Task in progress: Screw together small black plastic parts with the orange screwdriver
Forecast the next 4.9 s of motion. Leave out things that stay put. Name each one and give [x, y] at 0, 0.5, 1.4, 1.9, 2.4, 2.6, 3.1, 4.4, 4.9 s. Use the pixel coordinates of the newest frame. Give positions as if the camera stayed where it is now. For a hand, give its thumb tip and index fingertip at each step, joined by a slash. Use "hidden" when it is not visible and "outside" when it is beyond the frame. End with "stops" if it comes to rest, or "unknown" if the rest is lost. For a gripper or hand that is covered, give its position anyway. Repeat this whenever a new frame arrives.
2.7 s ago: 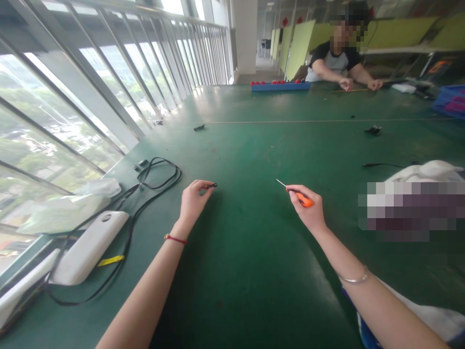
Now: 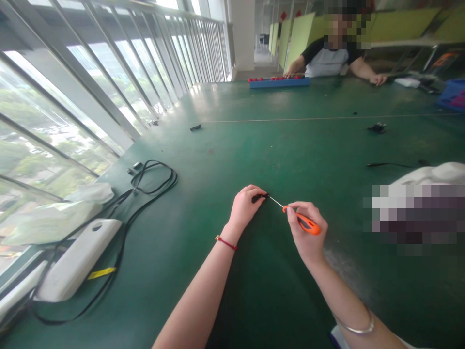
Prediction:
right hand: [287, 210]/[292, 205] [287, 212]/[299, 199] unknown

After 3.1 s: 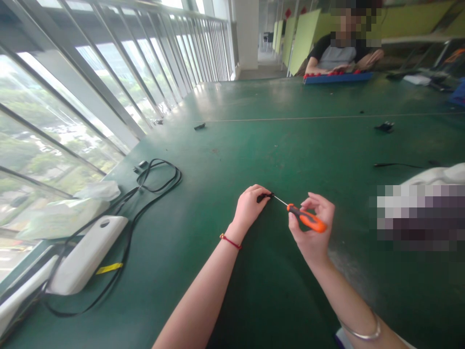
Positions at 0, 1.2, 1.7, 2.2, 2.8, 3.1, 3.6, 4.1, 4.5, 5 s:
right hand: [290, 214]/[305, 197] [290, 212]/[296, 204] [289, 213]/[304, 196] [290, 210]/[296, 202] [289, 213]/[303, 197] [290, 212]/[299, 199] [289, 213]/[299, 200] [290, 213]/[297, 203] [290, 213]/[301, 199] [287, 212]/[294, 204]

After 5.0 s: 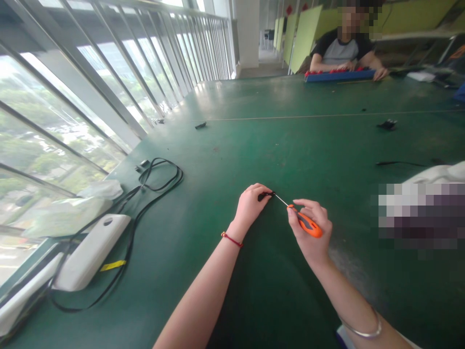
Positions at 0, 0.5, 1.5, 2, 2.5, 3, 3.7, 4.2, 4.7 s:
orange screwdriver: [302, 218] [301, 210] [301, 217] [303, 220] [304, 211] [303, 211] [301, 207] stops
small black plastic part: [264, 195] [264, 195] [264, 195] [265, 194] [262, 193] [262, 193] [258, 201] [164, 198] [161, 202]
left hand: [269, 196]/[273, 194] [269, 196]/[273, 195] [270, 196]/[273, 195] [269, 195]/[273, 193] [268, 193]/[270, 191] [269, 193]/[270, 192] [260, 201]/[262, 200] [167, 200]/[167, 200] [159, 202]/[158, 200]
right hand: [288, 210]/[295, 202] [289, 212]/[303, 196] [288, 211]/[300, 198] [293, 210]/[294, 204] [296, 203]/[298, 202] [294, 203]/[294, 204] [291, 201]/[291, 203] [287, 202]/[288, 203] [287, 203]/[288, 203]

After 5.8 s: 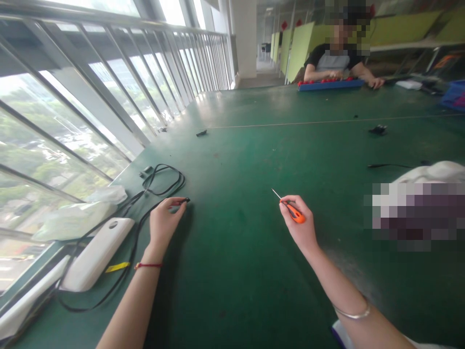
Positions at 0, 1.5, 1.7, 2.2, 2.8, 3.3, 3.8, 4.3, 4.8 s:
orange screwdriver: [291, 207] [298, 215] [297, 215] [297, 215] [296, 214] [297, 215] [296, 214] [296, 208] [295, 214]
small black plastic part: [182, 202] [261, 196] stops
left hand: [186, 203]/[186, 200] [264, 197]/[268, 195] stops
right hand: [280, 205]/[282, 204] [289, 208]/[286, 210] [289, 209]/[286, 209] [289, 208]/[286, 209] [288, 208]/[286, 209] [286, 208]/[291, 203] [286, 209]/[288, 206] [288, 212]/[294, 200] [287, 211]/[290, 203]

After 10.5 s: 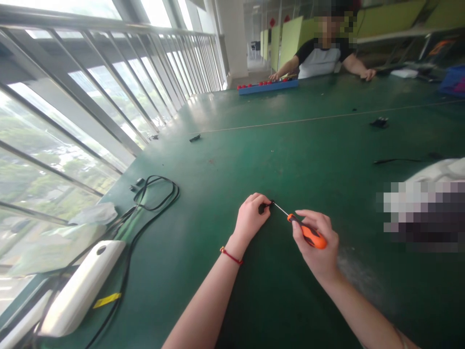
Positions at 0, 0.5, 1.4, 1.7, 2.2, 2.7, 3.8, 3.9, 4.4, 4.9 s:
right hand: [294, 223]/[296, 215] [293, 226]/[302, 210] [292, 224]/[294, 218] [299, 221]/[301, 219] [298, 225]/[308, 221] [295, 225]/[296, 220] [302, 225]/[302, 228] [300, 223]/[303, 223] [296, 226]/[308, 211] [295, 225]/[298, 216]

